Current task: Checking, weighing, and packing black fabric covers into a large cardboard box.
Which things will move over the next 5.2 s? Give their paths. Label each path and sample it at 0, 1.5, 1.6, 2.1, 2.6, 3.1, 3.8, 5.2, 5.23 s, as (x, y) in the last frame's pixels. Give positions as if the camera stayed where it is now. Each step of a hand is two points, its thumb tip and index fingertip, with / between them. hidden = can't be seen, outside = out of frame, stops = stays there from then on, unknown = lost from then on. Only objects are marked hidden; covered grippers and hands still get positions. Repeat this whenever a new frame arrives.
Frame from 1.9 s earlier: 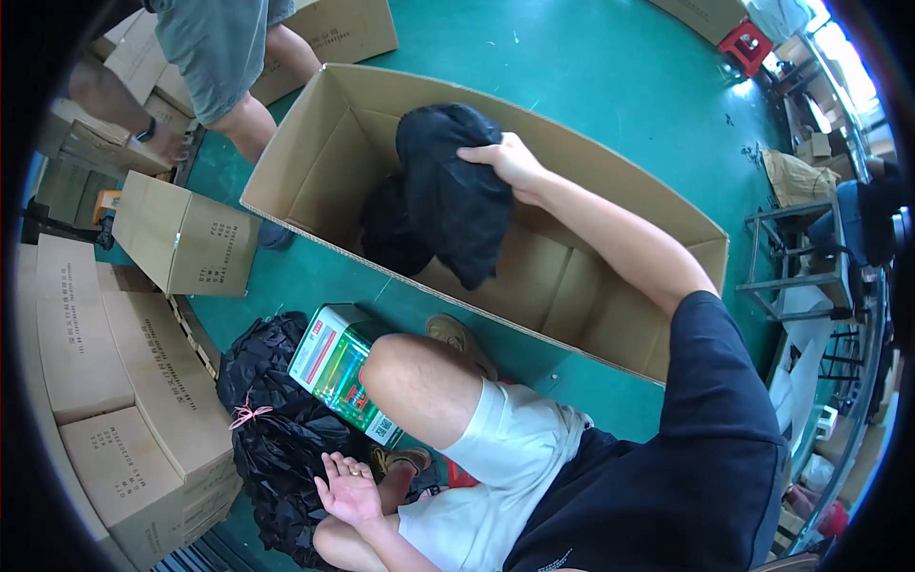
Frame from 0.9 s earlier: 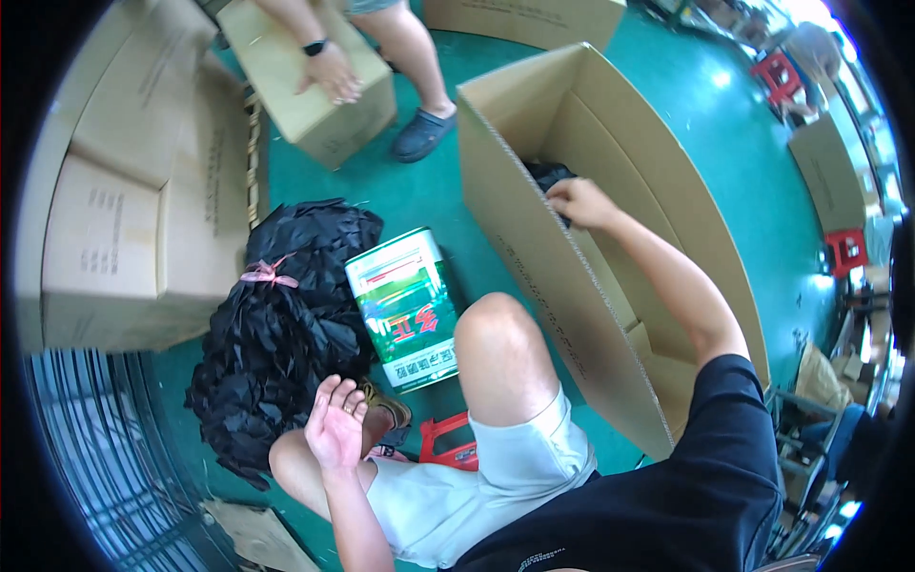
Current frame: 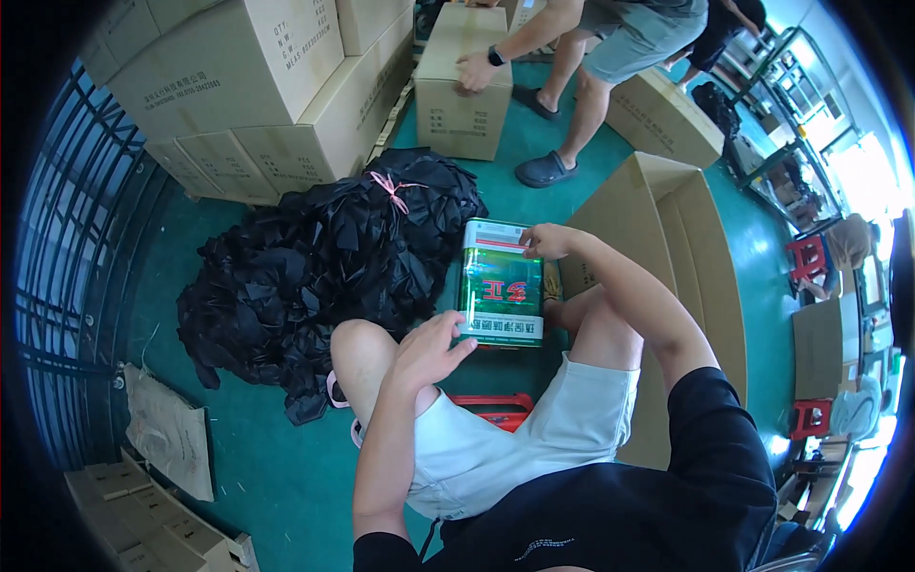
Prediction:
bundle of black fabric covers tied with pink string: (329, 272) (367, 250) (363, 253) (383, 235) (352, 261) (342, 277) stops
green metal tin: (503, 282) (507, 310) (506, 309) (516, 313) (516, 313) (505, 301) stops
left hand: (469, 342)/(456, 323) (437, 244)/(416, 230) (432, 261)/(412, 245) (439, 263)/(423, 258) (409, 309)/(401, 303) (412, 279)/(409, 261) (389, 437)/(365, 435) (352, 442)/(345, 429) (351, 441)/(345, 428)
right hand: (524, 259)/(521, 246) (515, 268)/(521, 243) (512, 267)/(519, 244) (443, 181)/(463, 177) (384, 237)/(394, 236) (507, 263)/(504, 247) (579, 277)/(578, 269) (521, 282)/(520, 266) (517, 283)/(516, 265)

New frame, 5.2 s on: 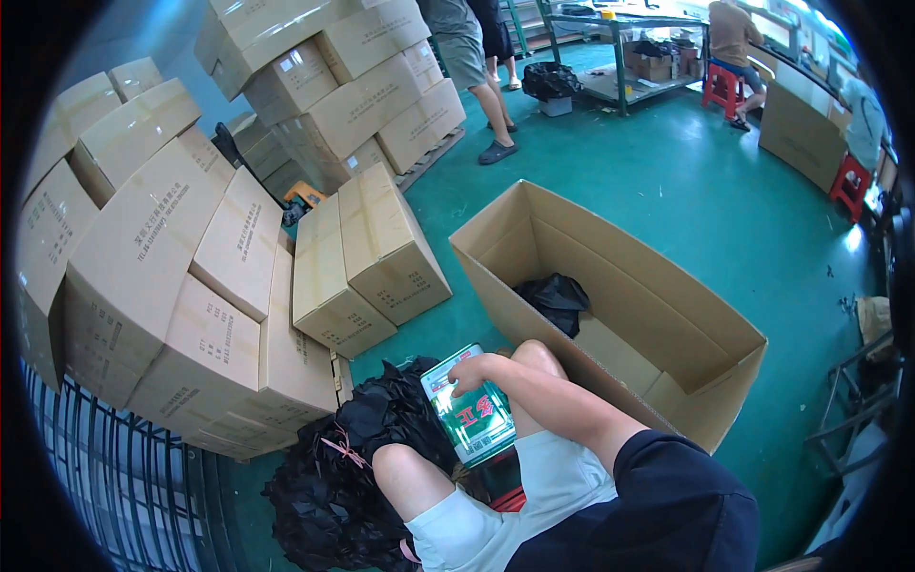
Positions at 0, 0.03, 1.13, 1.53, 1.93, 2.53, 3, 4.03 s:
left hand: outside/(435, 566) outside/(433, 566) (347, 419)/(339, 415) (365, 421)/(362, 422) (356, 437)/(354, 440) (381, 413)/(374, 407) (407, 418)/(400, 413) (423, 410)/(419, 404)
right hand: (459, 397)/(459, 383) (457, 399)/(456, 384) (467, 391)/(467, 377) (470, 379)/(469, 366) (471, 376)/(470, 364) (456, 380)/(456, 370) (391, 385)/(395, 375) (413, 385)/(418, 378)

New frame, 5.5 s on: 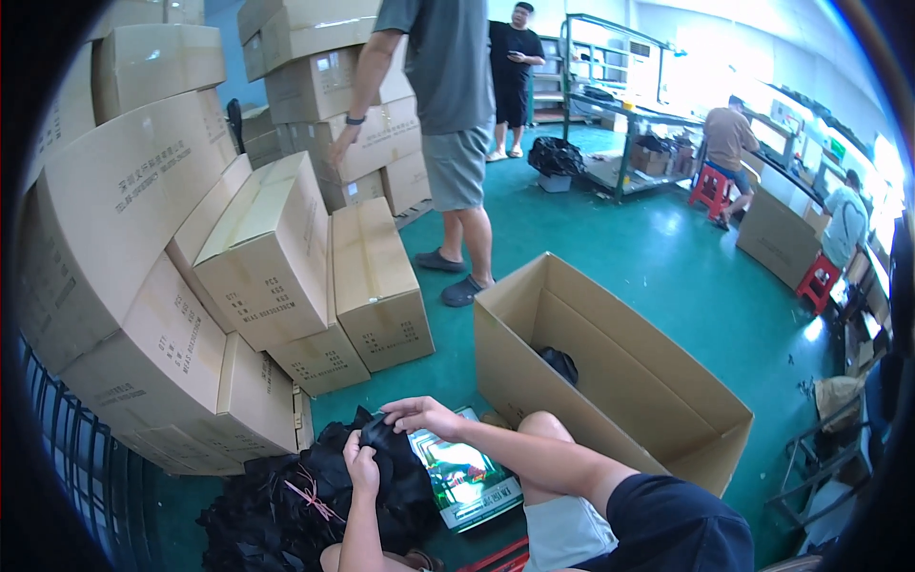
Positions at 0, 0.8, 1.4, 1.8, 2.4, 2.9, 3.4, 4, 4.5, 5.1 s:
black fabric cover: (380, 433) (381, 434) (378, 434) (376, 433) (415, 439) (385, 452) (403, 445) stops
left hand: (371, 451)/(374, 442) (364, 434)/(371, 436) (367, 435)/(372, 456) (359, 431)/(365, 434) (352, 430)/(347, 427) (336, 421)/(349, 424) (364, 442)/(361, 434) (342, 431)/(351, 426) (335, 430)/(358, 427) (337, 435)/(349, 427)
right hand: (399, 425)/(385, 411) (389, 420)/(388, 416) (381, 446)/(390, 405) (402, 427)/(392, 416) (401, 402)/(390, 412) (391, 421)/(388, 422) (391, 407)/(381, 420) (408, 385)/(408, 399) (418, 372)/(403, 393) (416, 382)/(400, 389)

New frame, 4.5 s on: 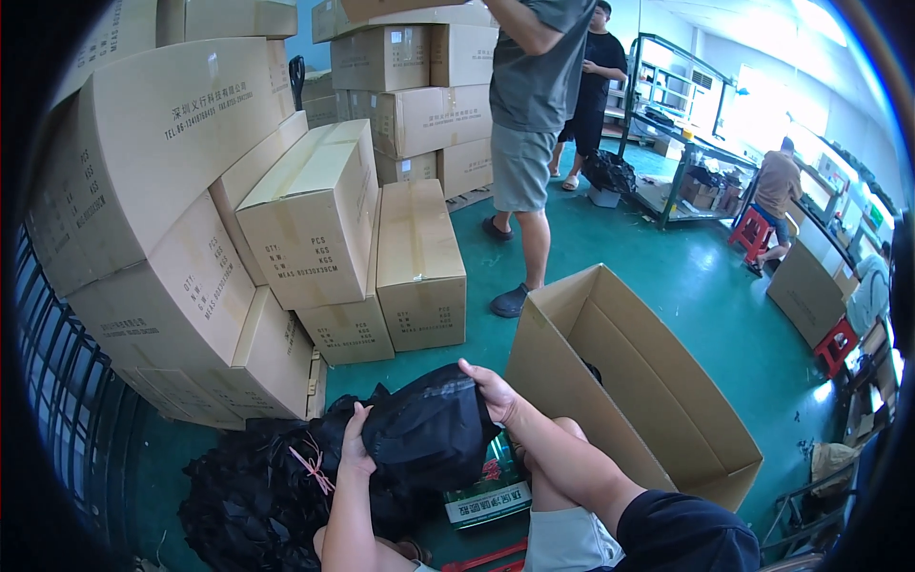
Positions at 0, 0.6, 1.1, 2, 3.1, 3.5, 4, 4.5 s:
black fabric cover: (426, 426) (430, 427) (475, 431) (548, 470) (555, 465) (565, 472) (561, 485) (558, 494)
left hand: (361, 405)/(385, 406) (364, 410)/(377, 404) (427, 438)/(446, 429) (492, 436)/(506, 434) (529, 498)/(529, 496) (516, 495)/(517, 495) (513, 493)/(514, 497) (478, 473)/(483, 473)
right hand: (463, 360)/(444, 379) (459, 369)/(440, 374) (521, 369)/(514, 377) (575, 411)/(576, 420) (605, 473)/(593, 471) (612, 469)/(598, 469) (601, 487)/(601, 480) (553, 466)/(576, 421)

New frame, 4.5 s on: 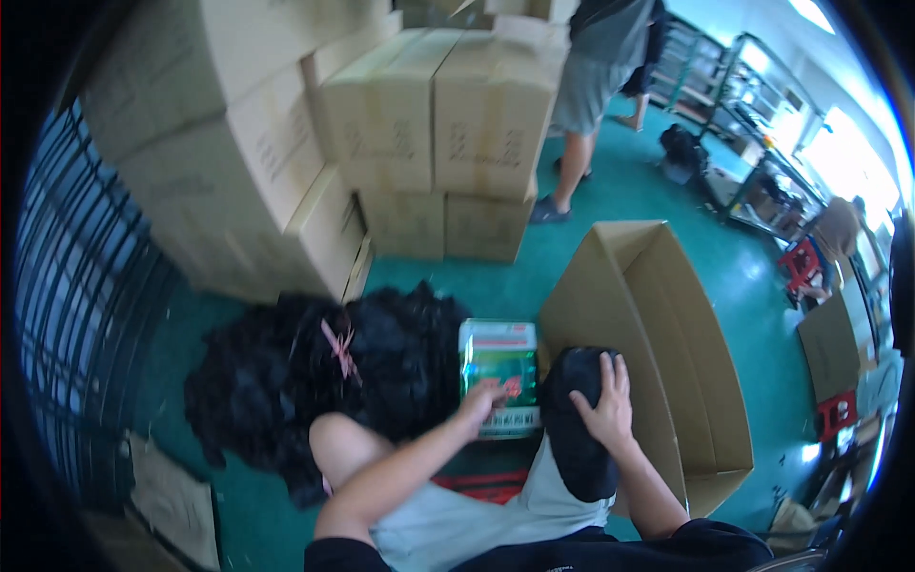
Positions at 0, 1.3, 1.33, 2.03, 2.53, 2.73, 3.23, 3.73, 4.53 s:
black fabric cover: (580, 418) (590, 416) (590, 415) (591, 424) (585, 416) (600, 460) stops
black fabric cover: hidden hidden hidden (493, 305) (465, 308) (524, 313) (568, 372) (589, 388) (532, 361)
left hand: (502, 388)/(505, 390) (378, 339)/(374, 335) (380, 335)/(375, 332) (452, 246)/(450, 271) (445, 239)/(458, 258) (524, 316)/(516, 334) (585, 462)/(578, 444) (547, 342)/(569, 353) (511, 306)/(501, 317)
right hand: (576, 397)/(608, 358) (591, 398)/(623, 365) (590, 397)/(623, 364) (579, 401)/(612, 367) (590, 391)/(618, 361) (599, 379)/(572, 369) (608, 403)/(577, 362) (605, 426)/(591, 382) (568, 436)/(544, 393)

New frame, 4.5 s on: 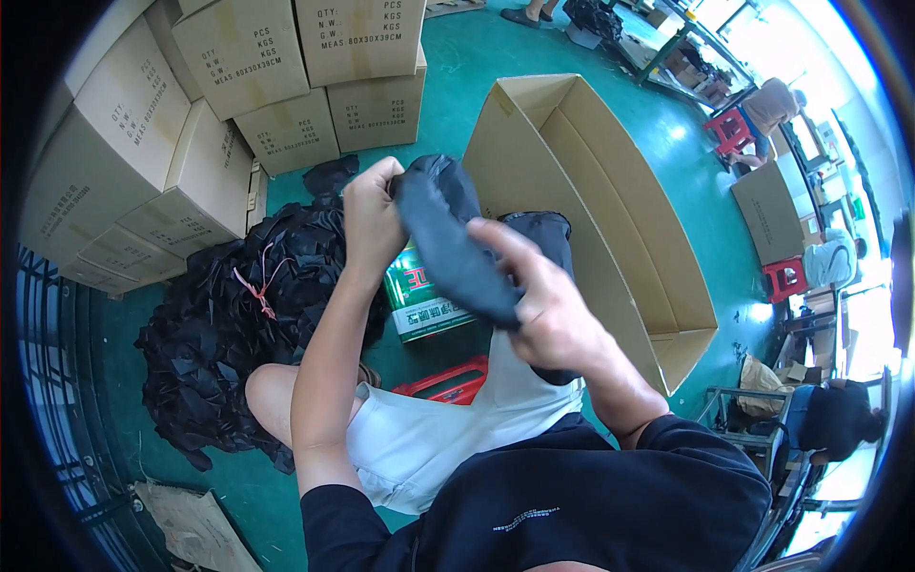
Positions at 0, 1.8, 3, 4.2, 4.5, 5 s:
black fabric cover: (450, 236) (524, 232) (498, 257) (509, 293) (509, 290) (525, 295)
left hand: (411, 176)/(402, 192) (418, 182)/(455, 190) (421, 202)/(440, 206) (464, 295)/(465, 296) (450, 297)/(438, 308) (431, 287)/(423, 286)
right hand: (517, 321)/(474, 274) (636, 240)/(600, 203) (554, 190)/(542, 189) (553, 284)/(539, 286) (561, 295)/(550, 288) (583, 287)/(588, 278)

